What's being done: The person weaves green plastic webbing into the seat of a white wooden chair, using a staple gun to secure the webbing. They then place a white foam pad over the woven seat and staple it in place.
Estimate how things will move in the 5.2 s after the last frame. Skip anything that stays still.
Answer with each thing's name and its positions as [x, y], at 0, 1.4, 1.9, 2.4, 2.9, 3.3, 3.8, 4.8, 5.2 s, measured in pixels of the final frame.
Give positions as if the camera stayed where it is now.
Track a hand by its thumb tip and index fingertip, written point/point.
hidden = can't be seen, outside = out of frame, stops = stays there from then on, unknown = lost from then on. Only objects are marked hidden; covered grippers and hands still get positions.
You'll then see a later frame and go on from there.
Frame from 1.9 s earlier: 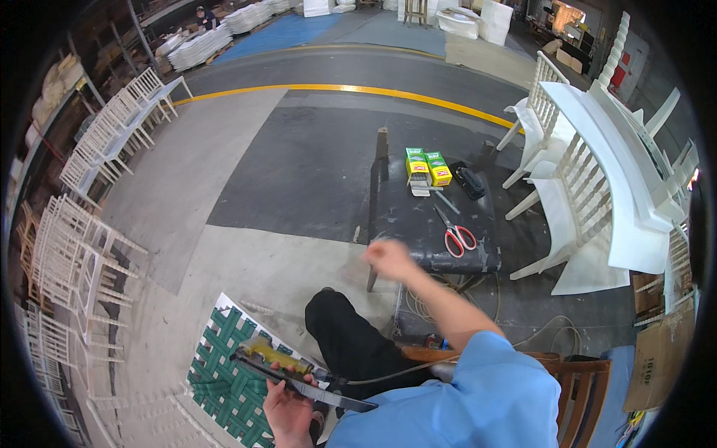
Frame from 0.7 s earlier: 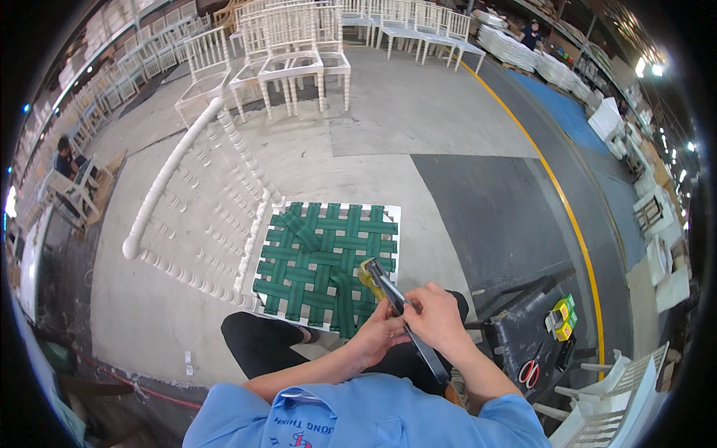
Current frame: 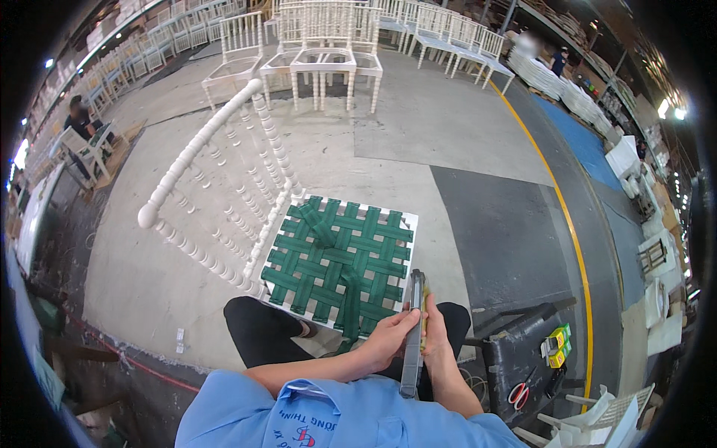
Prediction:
yellow pneumatic staple gun: [418, 308] [535, 351] [524, 367] [524, 367] [524, 367] [524, 367] [524, 367] [524, 367] [529, 361]
white wooden chair with green woven seat: [327, 260] [323, 251] [322, 224] [321, 214] [321, 214] [327, 214] [327, 214] [338, 212] [329, 217]
long green webbing strap: [352, 314] [352, 314] [352, 314] [363, 310] [357, 285] [360, 298] [358, 303] [357, 298] [355, 296]
left hand: [414, 312]/[424, 316] [318, 309]/[319, 317] [307, 261]/[314, 268] [376, 328]/[378, 328] [331, 277]/[334, 289] [315, 253]/[322, 268] [316, 253]/[322, 269] [356, 296]/[337, 306] [357, 300]/[342, 311]
right hand: [433, 294]/[410, 307] [536, 339]/[537, 355] [522, 324]/[523, 325] [388, 276]/[380, 283] [353, 271]/[349, 281] [361, 311]/[358, 324] [361, 315]/[360, 326] [449, 308]/[449, 305] [521, 363]/[524, 366]

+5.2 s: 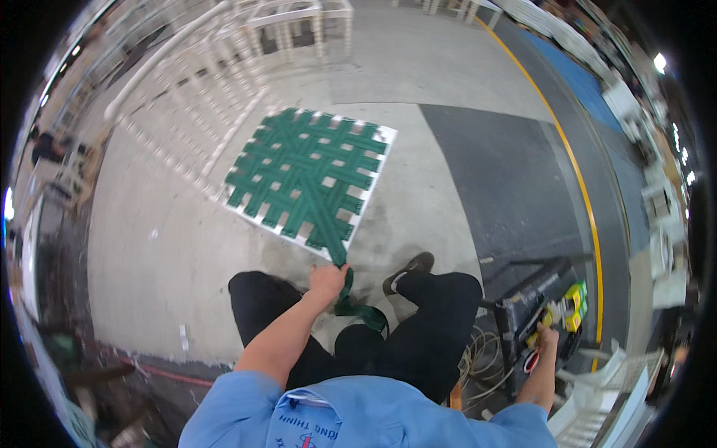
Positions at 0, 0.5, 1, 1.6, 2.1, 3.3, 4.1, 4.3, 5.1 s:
yellow pneumatic staple gun: [547, 319] [522, 279] [362, 250] [358, 253] [375, 249] [357, 257] [535, 322] [533, 324] [543, 322]
white wooden chair with green woven seat: [300, 174] [295, 172] [292, 170] [290, 169] [285, 168] [285, 168] [316, 168] [319, 171] [273, 176]
long green webbing strap: [342, 264] [327, 261] [318, 257] [313, 254] [308, 261] [281, 259] [358, 298] [356, 300] [295, 313]
red-handled scissors: [531, 361] [531, 361] [531, 361] [531, 361] [531, 361] [531, 361] [531, 361] [531, 361] [460, 309]
left hand: [349, 265]/[334, 278] [356, 263]/[343, 275] [360, 267]/[350, 274] [360, 268]/[354, 274] [360, 264]/[353, 274] [323, 211]/[336, 216] [330, 245]/[317, 230] [331, 247]/[315, 233] [321, 239]/[330, 241]
right hand: [538, 321]/[541, 324] [515, 261]/[518, 261] [344, 243]/[351, 244] [338, 248]/[346, 250] [357, 240]/[361, 241] [338, 253]/[347, 255] [548, 300]/[540, 301] [547, 309]/[537, 316] [532, 303]/[539, 294]

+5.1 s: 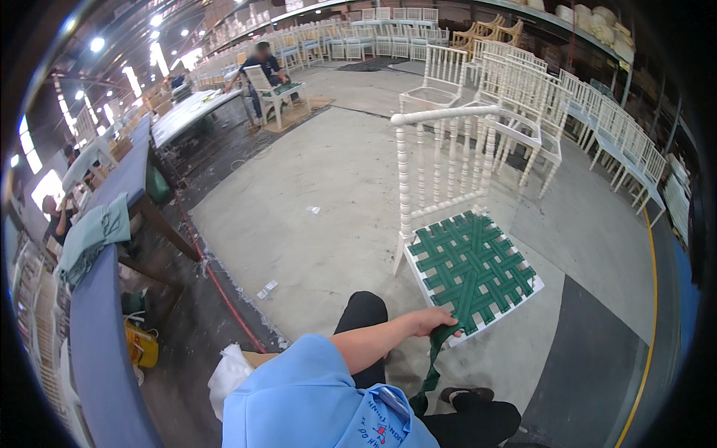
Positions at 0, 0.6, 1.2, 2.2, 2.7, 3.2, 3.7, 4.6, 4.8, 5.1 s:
white wooden chair with green woven seat: [466, 260] [466, 260] [472, 259] [465, 288] [447, 280] [448, 288] [466, 309] stops
long green webbing strap: [436, 345] [441, 333] [446, 338] [426, 374] [419, 361] [416, 357] [428, 388] [494, 321] [497, 382] [531, 386]
red-handled scissors: [496, 432] [481, 346] [475, 340] outside stops
left hand: [458, 321]/[460, 327] [460, 297]/[462, 305] [463, 322]/[465, 329] [420, 348]/[427, 350] [409, 336]/[413, 335] [399, 328]/[404, 327] [433, 368]/[438, 368] [495, 294]/[495, 286] [471, 381]/[488, 359] [469, 405]/[468, 404]
right hand: outside [477, 359]/[489, 346] [473, 349]/[476, 336] outside [500, 324]/[502, 325] [469, 350]/[472, 348] [478, 384]/[479, 380] [489, 390]/[481, 388] [522, 371]/[517, 363] [571, 368]/[575, 364]

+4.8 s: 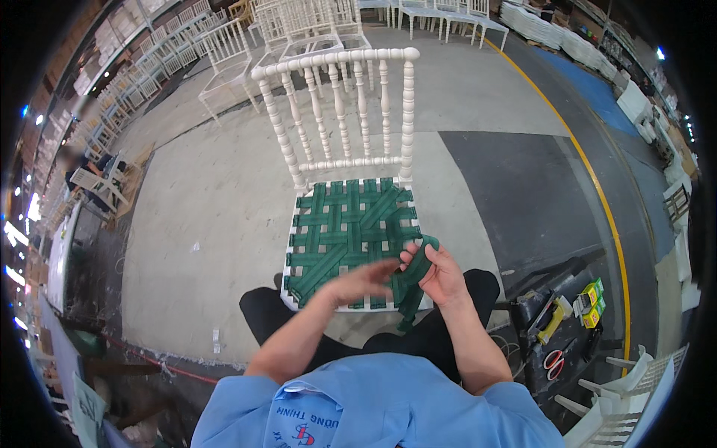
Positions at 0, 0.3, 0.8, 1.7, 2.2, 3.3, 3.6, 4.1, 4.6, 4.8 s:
long green webbing strap: [414, 272] [456, 250] [392, 263] [366, 273] [384, 258] [349, 241] [366, 254] [347, 239] [343, 245] [346, 249]
left hand: [392, 288]/[395, 257] [417, 305]/[417, 304] [405, 295]/[414, 289] [343, 240]/[358, 237] [354, 237]/[348, 233] [342, 239]/[343, 248] [311, 194]/[311, 201] [323, 212]/[326, 221] [329, 242]/[326, 239] [330, 243]/[329, 244]
right hand: [430, 246]/[418, 242] [478, 208]/[482, 202] [409, 250]/[394, 270] [376, 294]/[376, 296] [412, 275]/[416, 274] [357, 225]/[344, 239] [368, 301]/[375, 290] [341, 221]/[329, 209] [338, 232]/[342, 227] [341, 239]/[347, 237]

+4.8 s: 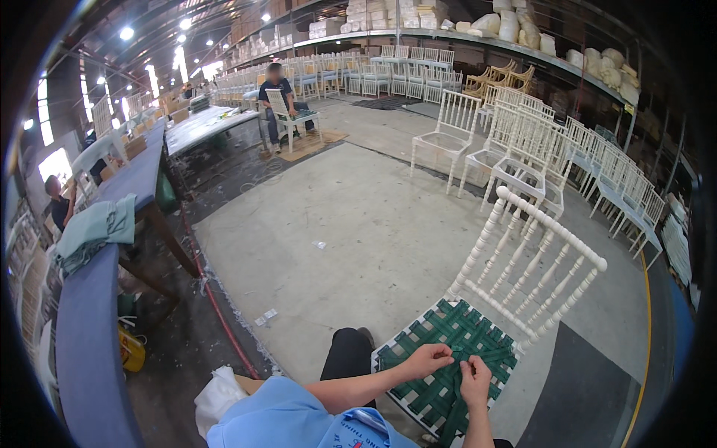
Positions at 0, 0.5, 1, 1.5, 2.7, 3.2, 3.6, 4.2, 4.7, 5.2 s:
long green webbing strap: [458, 372] [456, 364] [457, 363] [458, 364] [458, 361] [458, 373] [460, 371] [459, 360] [459, 357] [463, 362]

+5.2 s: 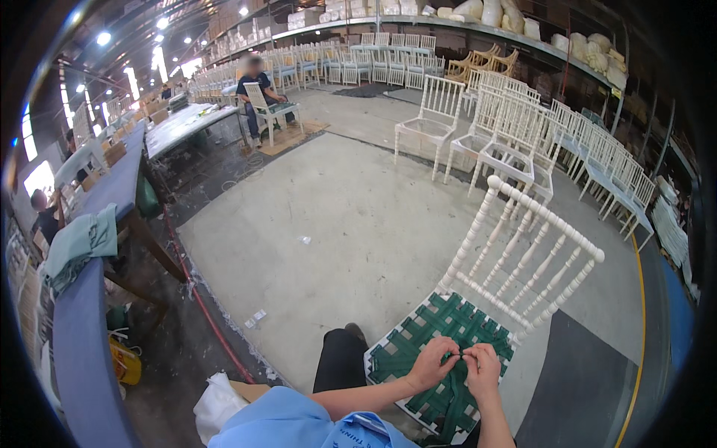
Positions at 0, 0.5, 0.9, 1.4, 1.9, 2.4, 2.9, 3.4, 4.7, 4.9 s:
long green webbing strap: [459, 361] [456, 351] [451, 358] [444, 330] stops
left hand: [458, 357]/[456, 349] [461, 355]/[461, 353] [422, 318]/[424, 313] [437, 318]/[442, 304] stops
right hand: [468, 357]/[469, 354] [463, 343]/[463, 343] [452, 330]/[453, 332] [448, 301]/[449, 302] stops

